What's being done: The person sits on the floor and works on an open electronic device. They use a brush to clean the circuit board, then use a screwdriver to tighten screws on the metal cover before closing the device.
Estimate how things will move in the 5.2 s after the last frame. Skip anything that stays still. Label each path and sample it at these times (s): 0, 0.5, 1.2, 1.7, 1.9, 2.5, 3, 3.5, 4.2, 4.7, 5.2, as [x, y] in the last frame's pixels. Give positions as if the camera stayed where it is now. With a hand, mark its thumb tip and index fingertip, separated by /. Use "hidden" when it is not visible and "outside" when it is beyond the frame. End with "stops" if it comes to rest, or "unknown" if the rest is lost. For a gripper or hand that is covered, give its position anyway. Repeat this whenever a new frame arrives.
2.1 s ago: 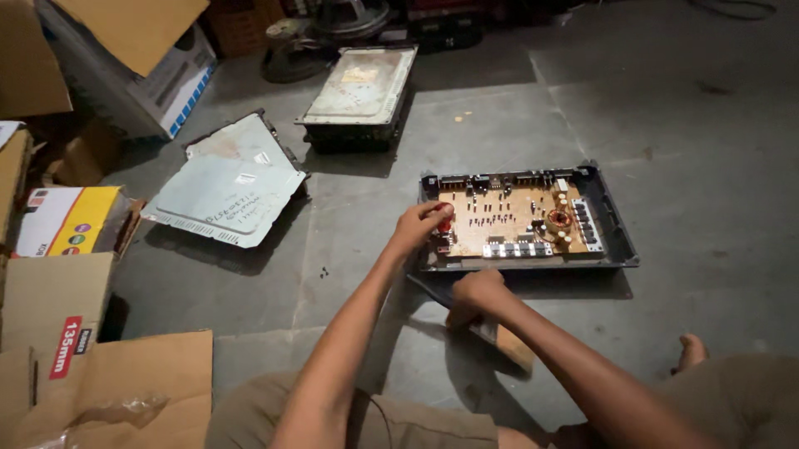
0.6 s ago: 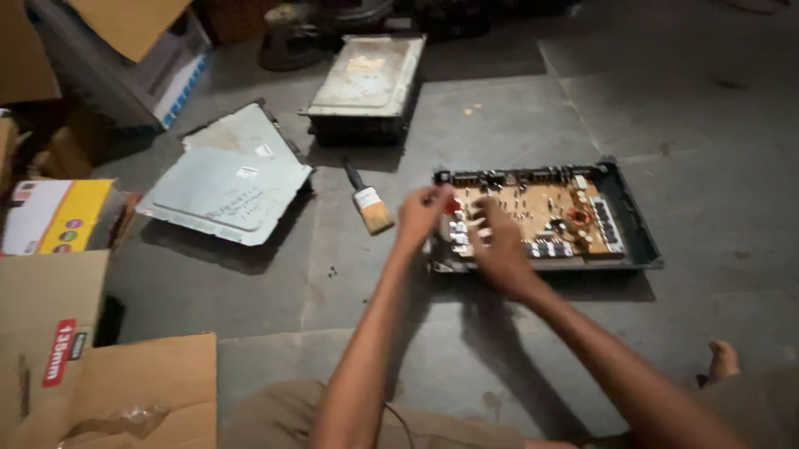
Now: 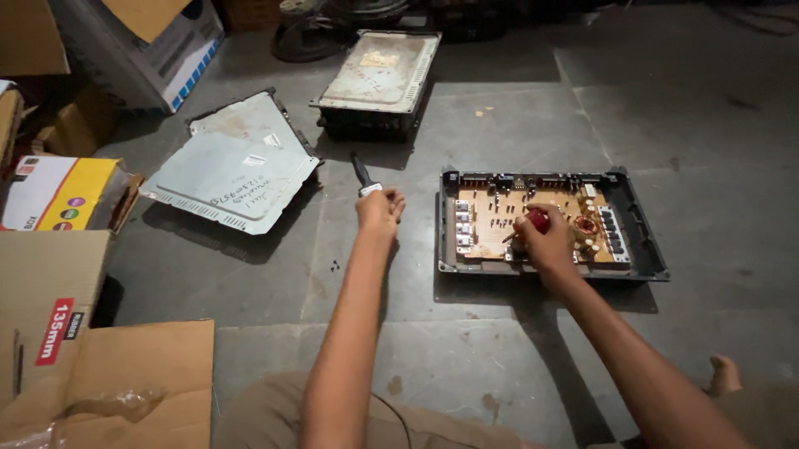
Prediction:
stubby red screwdriver: [533, 223] [531, 229] [601, 214] [561, 206] [534, 211] [530, 211] [520, 226] [516, 230] [507, 238] [506, 240] [498, 234]
left hand: [388, 195]/[394, 190] [388, 199]/[391, 193] [443, 202]/[448, 190] [482, 214]/[485, 215] [496, 224]/[499, 223] [501, 231]/[505, 227] [497, 249]/[504, 242] [495, 253]/[497, 222] [498, 255]/[503, 233] [505, 257]/[507, 241] [499, 252]/[502, 237]
right hand: [521, 222]/[528, 210] [518, 230]/[526, 220] [611, 195]/[616, 191] [569, 194]/[567, 184] [535, 201]/[534, 188] [521, 213]/[519, 193] [512, 231]/[506, 212] [510, 238]/[506, 220] [499, 243]/[520, 231] [501, 248]/[514, 241] [498, 239]/[512, 229]

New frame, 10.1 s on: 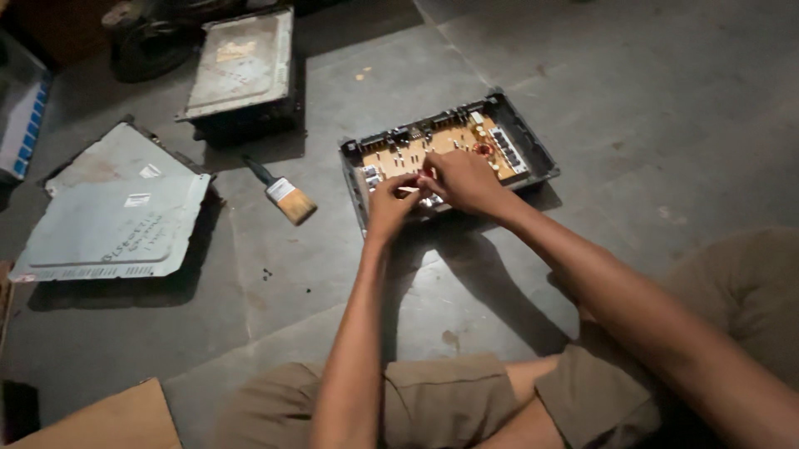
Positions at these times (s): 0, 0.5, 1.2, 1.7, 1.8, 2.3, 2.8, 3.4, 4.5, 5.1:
stubby red screwdriver: [426, 178] [422, 185] [428, 177] [423, 177] [421, 179] [420, 179] [419, 182] [424, 183] [417, 186] [392, 171]
left hand: [421, 190]/[421, 177] [424, 196]/[426, 184] [418, 198]/[421, 179] [418, 193]/[420, 180] [421, 192]/[418, 178] [421, 194]/[425, 180] [422, 193]/[422, 182] [416, 202]/[428, 185] [420, 191]/[419, 178] [409, 181]/[389, 165]
right hand: [421, 182]/[432, 170] [422, 186]/[419, 173] [420, 185]/[434, 167] [418, 186]/[430, 168] [421, 189]/[424, 173] [419, 190]/[428, 172] [422, 187]/[425, 174] [415, 192]/[435, 173] [417, 192]/[431, 186] [428, 191]/[424, 185]

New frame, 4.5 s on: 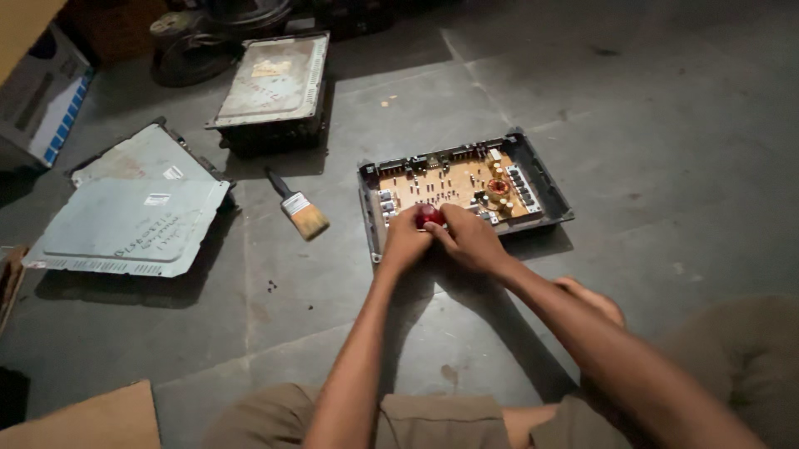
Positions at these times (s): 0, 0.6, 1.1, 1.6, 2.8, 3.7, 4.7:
stubby red screwdriver: [429, 218] [407, 200] [436, 208] [434, 209] [233, 262] hidden [178, 302]
gray metal cover with handwriting: [131, 226] [131, 226] [131, 226] [131, 226] [131, 226] [130, 220] [126, 210]
left hand: [431, 224]/[432, 210] [422, 212]/[404, 194] [447, 221]/[432, 197] [435, 221]/[432, 199] [233, 264]/[218, 270] [173, 258]/[176, 265] [203, 230]/[192, 223]
right hand: [429, 225]/[444, 220] [440, 225]/[437, 219] [450, 217]/[448, 200] [457, 217]/[448, 194] [451, 231]/[440, 224] [442, 231]/[436, 226] [440, 229]/[436, 226]

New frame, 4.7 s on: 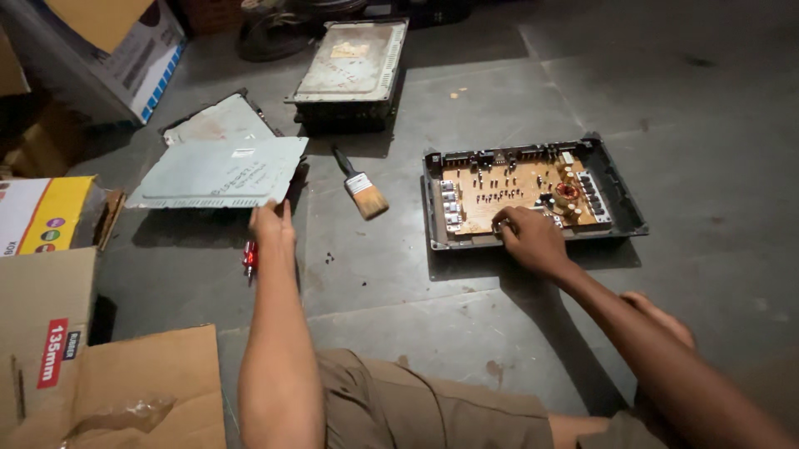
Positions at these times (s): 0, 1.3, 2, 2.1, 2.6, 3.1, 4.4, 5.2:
gray metal cover with handwriting: [218, 173] [522, 139] [532, 187] [529, 189] [448, 160] [458, 149] [539, 135] [539, 125]
left hand: [273, 201]/[264, 194] [505, 272]/[509, 246] [530, 286]/[537, 263] [532, 281]/[537, 259] [503, 225]/[499, 211] [515, 230]/[506, 223] [431, 155]/[426, 140] [440, 168]/[425, 134]
right hand: [501, 226]/[496, 222] [625, 147]/[607, 162] [603, 172]/[602, 173] [605, 168]/[606, 165] [550, 192]/[548, 215] [529, 177]/[524, 171] [655, 106]/[645, 116] [664, 95]/[647, 99]

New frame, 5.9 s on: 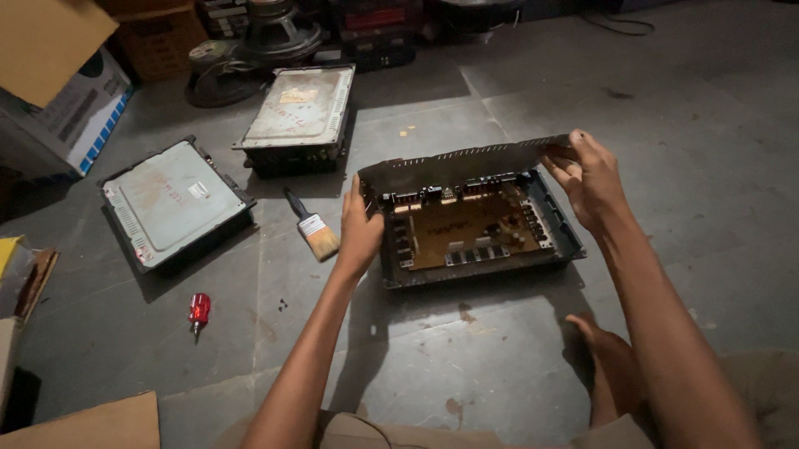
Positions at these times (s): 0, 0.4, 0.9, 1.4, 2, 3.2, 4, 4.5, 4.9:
gray metal cover with handwriting: [466, 166] [471, 167] [475, 167] [477, 181] [476, 221] stops
left hand: [384, 205]/[357, 169] [382, 217]/[365, 172] [385, 221]/[372, 170] [366, 201]/[380, 193] [399, 281]/[393, 263] [393, 283]/[383, 264] [392, 280]/[382, 241] [393, 286]/[384, 242] [394, 274]/[386, 241]
right hand: [572, 135]/[563, 144] [575, 137]/[569, 140] [578, 138]/[572, 136] [580, 156]/[569, 167] [561, 230]/[569, 235] [551, 237]/[566, 246] [569, 239]/[569, 237] [557, 245]/[582, 252] [556, 241]/[577, 245]

